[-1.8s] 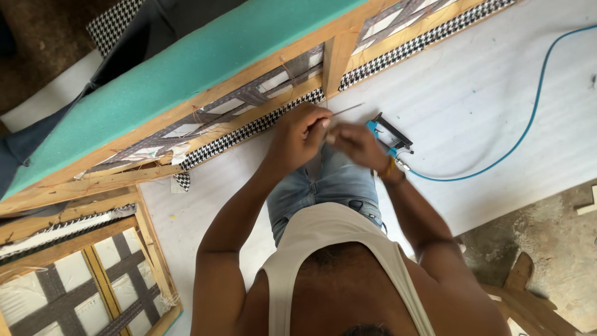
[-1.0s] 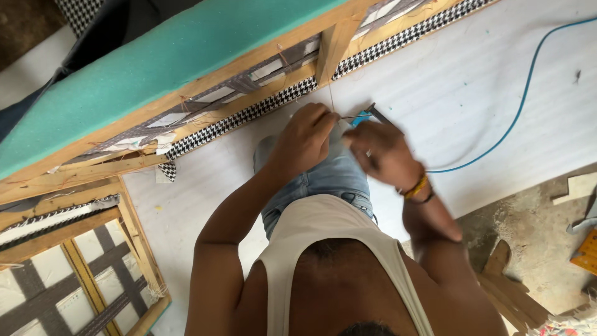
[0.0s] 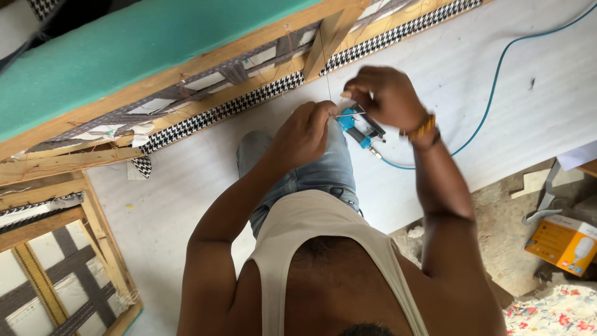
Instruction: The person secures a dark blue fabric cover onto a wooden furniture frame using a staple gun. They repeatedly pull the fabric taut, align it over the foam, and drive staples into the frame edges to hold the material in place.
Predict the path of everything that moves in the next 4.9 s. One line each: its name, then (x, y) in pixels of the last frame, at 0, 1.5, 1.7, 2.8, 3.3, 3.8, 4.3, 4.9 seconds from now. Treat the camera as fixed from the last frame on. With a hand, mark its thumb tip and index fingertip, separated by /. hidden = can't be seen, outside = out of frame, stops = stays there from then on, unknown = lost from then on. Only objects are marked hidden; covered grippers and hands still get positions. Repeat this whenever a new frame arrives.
long thin metal needle tool: (344, 115) hidden (377, 70) hidden (401, 80) hidden hidden (429, 59)
dark blue fabric cover: (75, 14) (75, 14) (75, 14) outside outside (263, 22) (259, 3) (261, 36)
left hand: (329, 126)/(334, 113) (365, 74)/(359, 56) (364, 84)/(353, 87) (383, 114)/(377, 113) (374, 117)/(368, 109) (356, 113)/(340, 111) (373, 99)/(364, 99) (399, 97)/(393, 90)
right hand: (355, 100)/(354, 96) (359, 80)/(361, 83) (364, 98)/(368, 94) (380, 12)/(355, 2) (409, 31)/(362, 18) (404, 61)/(365, 51) (422, 32)/(394, 29) (345, 9)/(341, 13)

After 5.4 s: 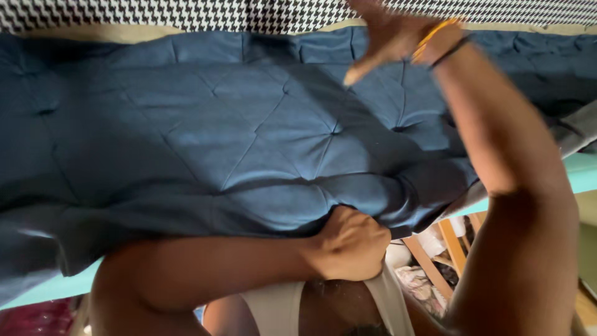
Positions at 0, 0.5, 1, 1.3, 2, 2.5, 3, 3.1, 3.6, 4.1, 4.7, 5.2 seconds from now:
blue pneumatic staple gun: (324, 131) (324, 131) (324, 131) (324, 131) (324, 131) (324, 131) (324, 131) (324, 131) (324, 131) (324, 131) (320, 165) (310, 170)
long thin metal needle tool: hidden hidden hidden hidden hidden (400, 254) (378, 233) (373, 229) (352, 209) (349, 181) (361, 156) (368, 153)
dark blue fabric cover: (285, 135) (280, 138) (283, 135) (285, 137) (288, 138) (206, 177) stops
left hand: (368, 258)/(364, 254) (385, 271)/(373, 261) (395, 250)/(379, 254) (395, 247)/(378, 253) (401, 238)/(381, 244) (384, 269)/(371, 265) (367, 254)/(361, 246) (355, 247)/(356, 243) (343, 214)/(339, 207) (329, 201)/(324, 194) (335, 170)/(335, 158) (338, 164)/(338, 156)
right hand: (351, 91)/(350, 20) (327, 144)/(304, 76) (340, 131)/(323, 80) (344, 139)/(333, 140) (337, 145)/(323, 142) (505, 162)/(507, 126) (512, 234)/(522, 215) (507, 251)/(518, 231) (347, 170)/(353, 158) (310, 135)/(336, 126) (310, 176)/(330, 167) (300, 182)/(310, 174)

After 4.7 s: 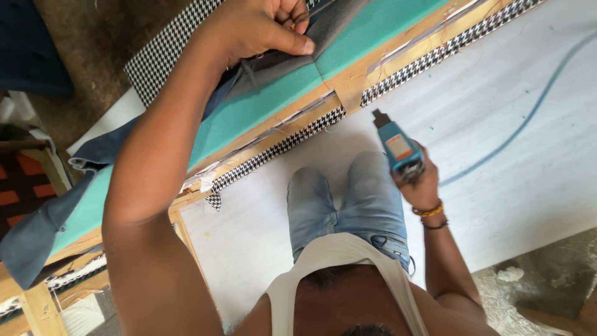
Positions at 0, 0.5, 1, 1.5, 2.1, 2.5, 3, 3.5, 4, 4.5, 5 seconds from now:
blue pneumatic staple gun: (399, 149) (368, 142) (372, 142) (365, 139) (425, 173) (366, 140) (359, 134) (363, 131) (384, 138) (435, 152) (437, 174)
long thin metal needle tool: (312, 13) (319, 7) (319, 4) (320, 4) (358, 142) (361, 92) (360, 93) (362, 92) (349, 100) (334, 111) (343, 116)
thin reddish twine: (319, 73) (324, 70) (324, 67) (325, 66) (334, 120) (331, 79) (332, 80) (334, 81) (335, 82) (336, 93) (330, 106)
left hand: (310, 53)/(297, 39) (311, 47)/(299, 36) (311, 46)/(300, 35) (311, 43)/(299, 32) (344, 150)/(345, 143) (335, 115)/(336, 94) (335, 115)/(334, 103) (334, 115)/(334, 103) (333, 113)/(336, 94) (317, 126)/(322, 112) (329, 129)/(327, 122)
right hand: (388, 162)/(406, 139) (356, 153)/(363, 139) (355, 152)/(365, 141) (353, 153)/(364, 131) (404, 190)/(407, 180) (358, 162)/(374, 134) (350, 154)/(366, 125) (353, 150)/(368, 123) (369, 158)/(389, 129) (427, 169)/(447, 153) (430, 181)/(440, 167)

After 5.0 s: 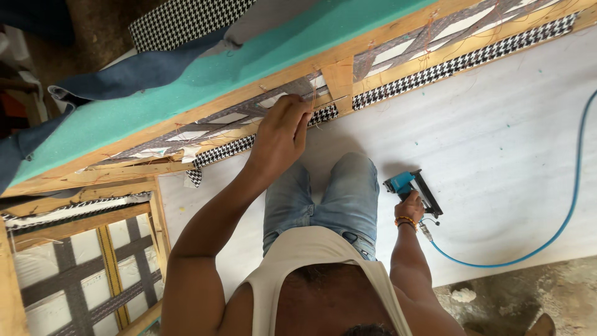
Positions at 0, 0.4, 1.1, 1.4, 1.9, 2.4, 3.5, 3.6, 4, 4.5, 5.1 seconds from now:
long thin metal needle tool: (324, 105) (326, 111) (289, 122) (285, 176) (278, 181) (283, 181) (280, 171) (282, 176) (283, 177) (291, 175) (299, 173)
thin reddish twine: hidden hidden hidden hidden hidden (288, 155) (269, 135) (269, 139) (266, 154) (263, 127) (284, 145)
left hand: (309, 116)/(307, 108) (309, 122)/(304, 111) (271, 136)/(275, 126) (265, 183)/(277, 174) (261, 193)/(270, 183) (270, 192)/(271, 185) (269, 177)/(267, 176) (271, 182)/(270, 181) (277, 184)/(270, 183) (286, 181)/(281, 177) (286, 183)/(289, 176)
right hand: (401, 194)/(414, 183) (356, 139)/(351, 138) (364, 95)/(357, 102) (345, 134)/(340, 135) (284, 129)/(281, 127) (295, 200)/(297, 197) (277, 188)/(277, 187) (284, 208)/(284, 205) (272, 147)/(269, 147) (273, 175)/(262, 175) (292, 194)/(292, 192)

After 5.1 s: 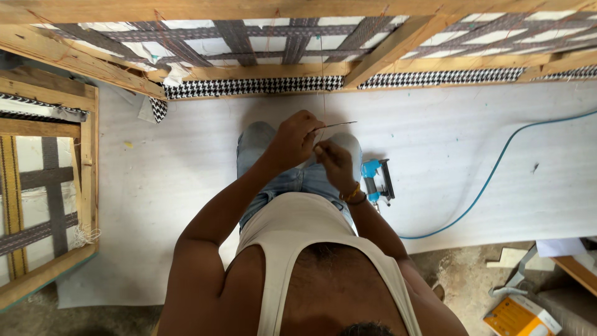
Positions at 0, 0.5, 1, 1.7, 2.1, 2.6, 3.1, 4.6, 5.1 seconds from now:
long thin metal needle tool: (334, 125) (329, 126) (323, 131) (326, 124) (332, 115) (330, 114) (341, 45) hidden hidden
dark blue fabric cover: outside outside outside outside outside outside outside outside (294, 10)
thin reddish twine: (324, 93) (321, 94) (318, 100) (318, 86) (319, 81) (321, 75) hidden hidden hidden
left hand: (316, 132)/(322, 125) (320, 132)/(316, 129) (310, 135)/(309, 134) (314, 127)/(312, 124) (309, 131)/(319, 112) (317, 116)/(317, 112) (330, 46)/(329, 48) (343, 95)/(341, 96) (363, 86)/(361, 81)
right hand: (313, 146)/(311, 145) (333, 98)/(337, 96) (312, 154)/(311, 156) (320, 105)/(318, 105) (313, 139)/(314, 141) (324, 95)/(324, 97) (325, 74)/(320, 74) outside (354, 4)/outside

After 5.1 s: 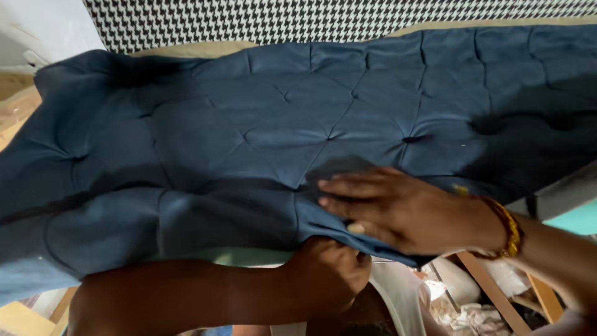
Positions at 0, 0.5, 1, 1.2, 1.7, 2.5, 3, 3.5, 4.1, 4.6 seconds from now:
long thin metal needle tool: hidden hidden (396, 274) (398, 273) (401, 278) (405, 285) (403, 279) (398, 288) (402, 270) hidden
dark blue fabric cover: (298, 145) (296, 149) (292, 152) (293, 150) (292, 150) (299, 158) (293, 162) (298, 155) (290, 151) (273, 154)
left hand: (349, 282)/(350, 269) (359, 282)/(353, 279) (380, 283)/(362, 280) (382, 284)/(365, 283) (387, 284)/(370, 280) (389, 295)/(370, 298) (391, 298)/(372, 293) (380, 309)/(362, 301) (376, 284)/(367, 277) (356, 251)/(356, 247)
right hand: (354, 228)/(328, 195) (336, 105)/(322, 46) (332, 151)/(304, 91) (333, 123)/(312, 49) (308, 73)/(306, 87) (351, 81)/(335, 30) (331, 166)/(287, 107) (352, 129)/(341, 130) (335, 149)/(326, 148) (396, 146)/(380, 112)

